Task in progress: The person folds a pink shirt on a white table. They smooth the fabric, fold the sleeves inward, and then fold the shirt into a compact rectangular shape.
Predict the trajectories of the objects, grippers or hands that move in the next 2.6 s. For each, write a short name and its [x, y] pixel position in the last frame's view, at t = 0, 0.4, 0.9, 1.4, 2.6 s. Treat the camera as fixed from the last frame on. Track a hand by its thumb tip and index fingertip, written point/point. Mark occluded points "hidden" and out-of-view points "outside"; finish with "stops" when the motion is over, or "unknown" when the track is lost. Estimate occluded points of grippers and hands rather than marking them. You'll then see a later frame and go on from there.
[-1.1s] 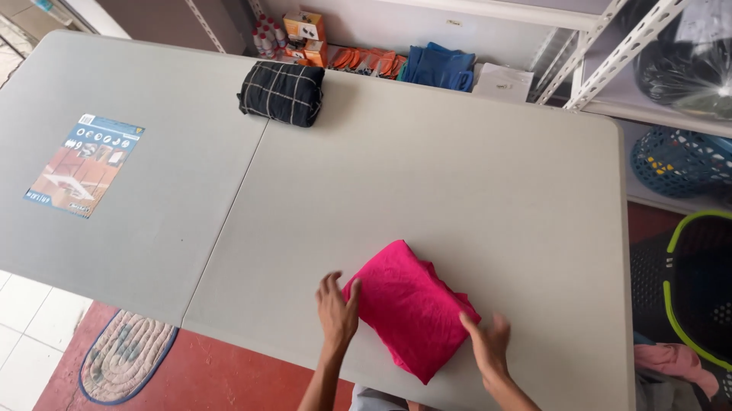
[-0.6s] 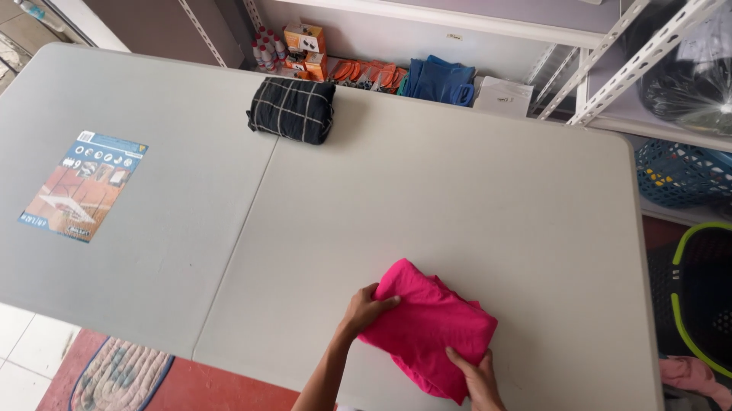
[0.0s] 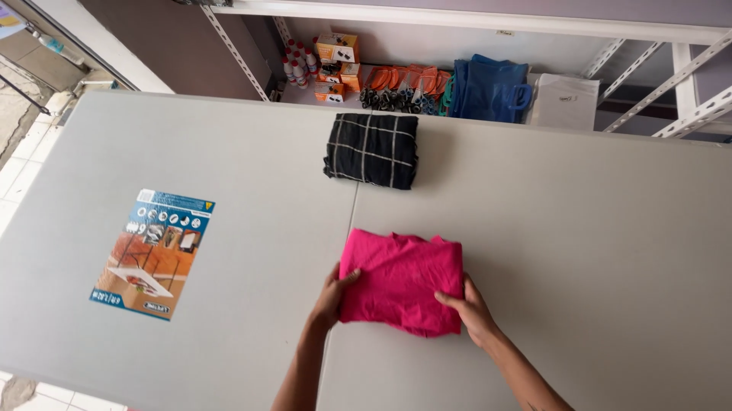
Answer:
folded pink shirt: [401, 282] [356, 216] [357, 214] [369, 143] [367, 148]
left hand: [361, 270]/[360, 263] [319, 205]/[316, 198] [316, 209]/[321, 203] [331, 130]/[323, 126] [373, 168]/[375, 146]
right hand: [435, 293]/[442, 273] [377, 220]/[392, 212] [376, 216]/[391, 207] [400, 137]/[415, 141] [400, 176]/[404, 149]

